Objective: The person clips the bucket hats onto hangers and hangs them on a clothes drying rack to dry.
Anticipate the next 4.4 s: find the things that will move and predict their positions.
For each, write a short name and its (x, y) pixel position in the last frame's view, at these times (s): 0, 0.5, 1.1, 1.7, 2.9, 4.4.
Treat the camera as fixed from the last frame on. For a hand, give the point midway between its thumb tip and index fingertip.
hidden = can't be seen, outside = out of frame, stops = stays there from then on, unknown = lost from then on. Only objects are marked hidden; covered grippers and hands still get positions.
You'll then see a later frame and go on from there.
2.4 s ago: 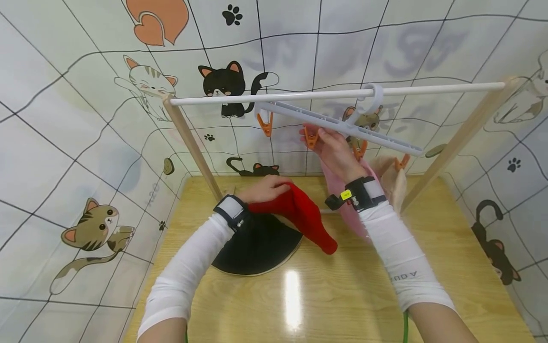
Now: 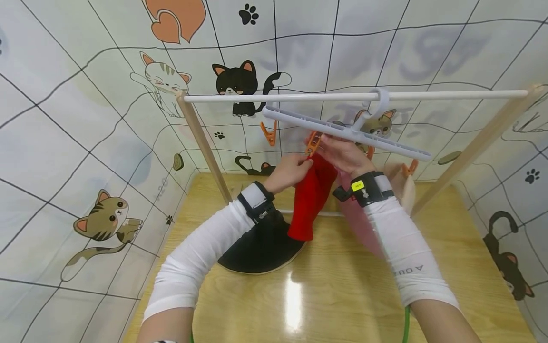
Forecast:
left hand: (314, 167) (312, 167) (315, 166) (317, 175) (299, 234) (264, 233)
right hand: (323, 133) (323, 135) (326, 135) (326, 133) (336, 169) (328, 205)

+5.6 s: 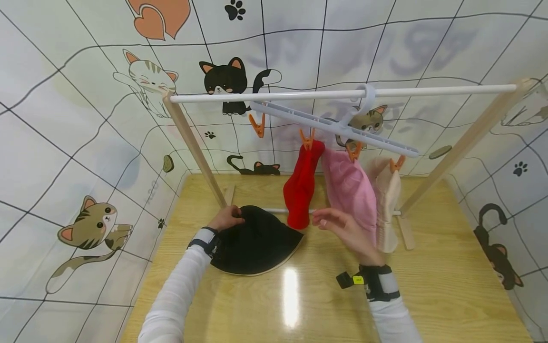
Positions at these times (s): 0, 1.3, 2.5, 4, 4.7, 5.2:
black bucket hat: (255, 241) (254, 242) (251, 240) (241, 209) (238, 205) (244, 200)
left hand: (246, 218) (241, 215) (240, 213) (230, 188) (227, 182) (235, 175)
right hand: (320, 220) (312, 238) (314, 245) (295, 254) (273, 198) (271, 134)

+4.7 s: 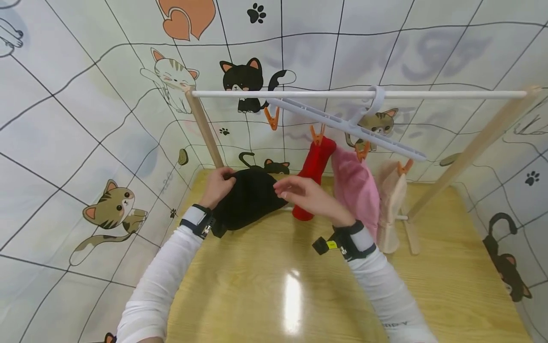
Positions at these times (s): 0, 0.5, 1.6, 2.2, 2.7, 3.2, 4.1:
black bucket hat: (248, 198) (255, 194) (263, 179) (264, 177) (265, 177) (266, 177) (263, 172)
pale blue hanger with orange clips: (348, 126) (348, 126) (346, 130) (347, 131) (348, 133) (349, 132) (336, 133)
left hand: (239, 176) (247, 170) (259, 149) (263, 143) (263, 142) (262, 144) (252, 146)
right hand: (282, 192) (283, 132) (272, 114) (274, 117) (272, 119) (277, 127) (301, 184)

